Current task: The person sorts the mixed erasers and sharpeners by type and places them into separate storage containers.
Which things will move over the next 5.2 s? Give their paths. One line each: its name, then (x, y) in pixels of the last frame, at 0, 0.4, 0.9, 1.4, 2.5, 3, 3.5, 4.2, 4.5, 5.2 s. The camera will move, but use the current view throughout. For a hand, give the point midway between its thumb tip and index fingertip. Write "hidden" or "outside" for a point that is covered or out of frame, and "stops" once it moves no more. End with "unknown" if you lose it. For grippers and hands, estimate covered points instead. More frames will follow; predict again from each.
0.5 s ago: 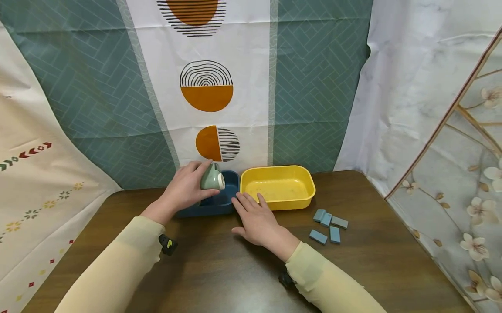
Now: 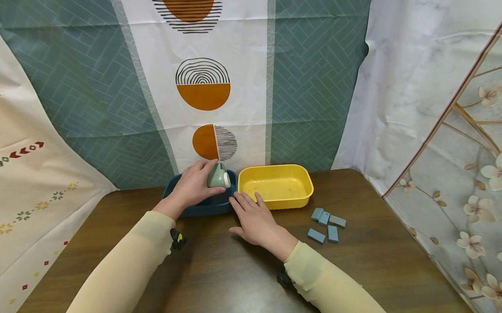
green pencil sharpener: (218, 177) (221, 179) (224, 181) (225, 184) (222, 186) stops
left hand: (218, 175) (221, 176) (223, 179) (224, 183) (222, 186) (221, 186) (222, 186) (218, 184) (217, 184) (224, 188)

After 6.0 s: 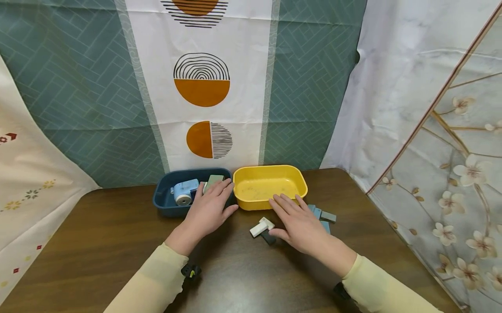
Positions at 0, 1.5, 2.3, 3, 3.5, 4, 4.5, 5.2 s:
left hand: (233, 196) (238, 205) unknown
right hand: (268, 217) (298, 220) (316, 224) (323, 228) stops

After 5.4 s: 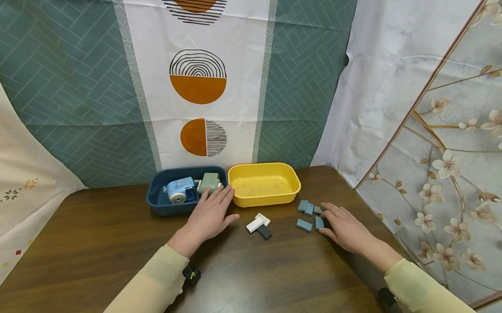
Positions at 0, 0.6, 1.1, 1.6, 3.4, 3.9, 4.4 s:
blue-gray eraser: (319, 223) (317, 219) (313, 215) (308, 212) (284, 197) (277, 193) (271, 191)
right hand: (319, 225) (318, 222) (313, 219) (309, 215) (285, 199) (278, 195) (272, 192)

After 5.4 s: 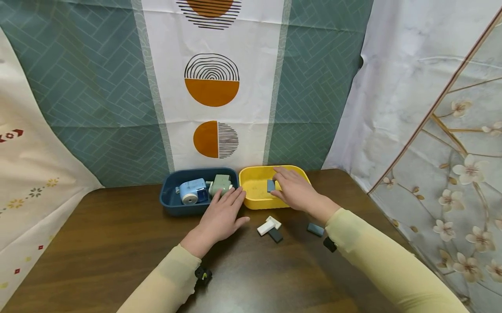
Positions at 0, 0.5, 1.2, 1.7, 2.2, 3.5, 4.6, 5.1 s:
blue-gray eraser: (271, 186) (264, 185) (258, 185) (255, 185) (253, 185) (251, 186) (254, 192) (254, 192)
right hand: (271, 188) (264, 186) (257, 186) (253, 186) (252, 186) (250, 187) (248, 184) (250, 181)

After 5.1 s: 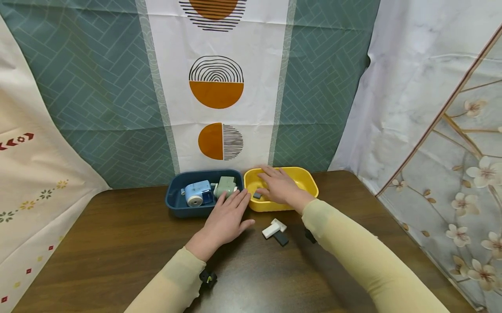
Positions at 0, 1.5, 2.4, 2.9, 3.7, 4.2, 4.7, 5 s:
right hand: (255, 183) (278, 202) (283, 222) (282, 232) (279, 239) (277, 234) (270, 227) (271, 227)

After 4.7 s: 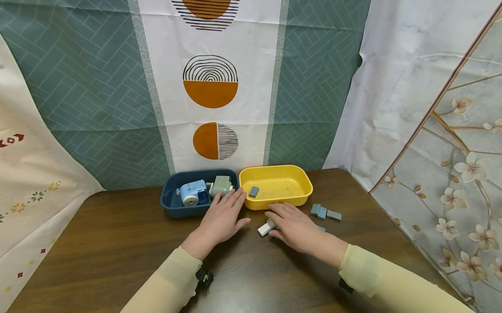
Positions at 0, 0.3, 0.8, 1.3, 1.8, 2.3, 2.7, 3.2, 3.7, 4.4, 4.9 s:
white eraser: (266, 229) (266, 229) (266, 229) (267, 229) (268, 228) (271, 225) (275, 218) (279, 206) (282, 196) (274, 187) (271, 185)
right hand: (265, 225) (266, 225) (268, 227) (269, 228) (271, 227) (275, 226) (280, 221) (283, 207) (285, 198) (278, 190) (274, 188)

